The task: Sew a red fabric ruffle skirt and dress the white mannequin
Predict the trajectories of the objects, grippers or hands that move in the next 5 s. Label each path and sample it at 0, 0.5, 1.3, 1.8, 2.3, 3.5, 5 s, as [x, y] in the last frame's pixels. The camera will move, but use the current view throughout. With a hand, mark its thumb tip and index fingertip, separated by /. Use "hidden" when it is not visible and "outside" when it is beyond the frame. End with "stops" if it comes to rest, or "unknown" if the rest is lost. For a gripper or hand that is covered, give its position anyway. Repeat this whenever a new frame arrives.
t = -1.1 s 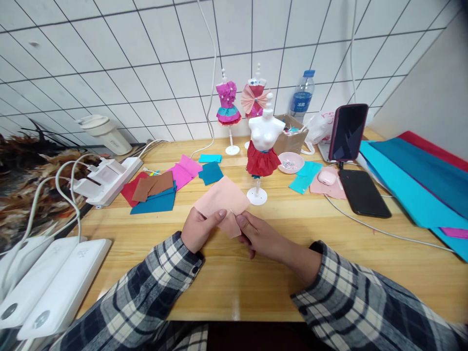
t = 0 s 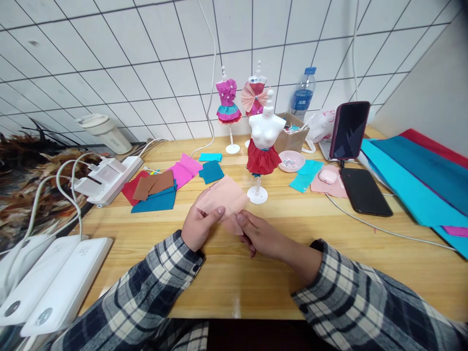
peach fabric piece: [225, 201] [230, 206] [231, 208] [232, 207] [235, 212] stops
left hand: [225, 208]/[217, 184] [231, 212]/[226, 188] [229, 211]/[225, 190] [233, 214]/[227, 192] [227, 209]/[223, 189] [232, 211]/[227, 192] [233, 215]/[229, 192]

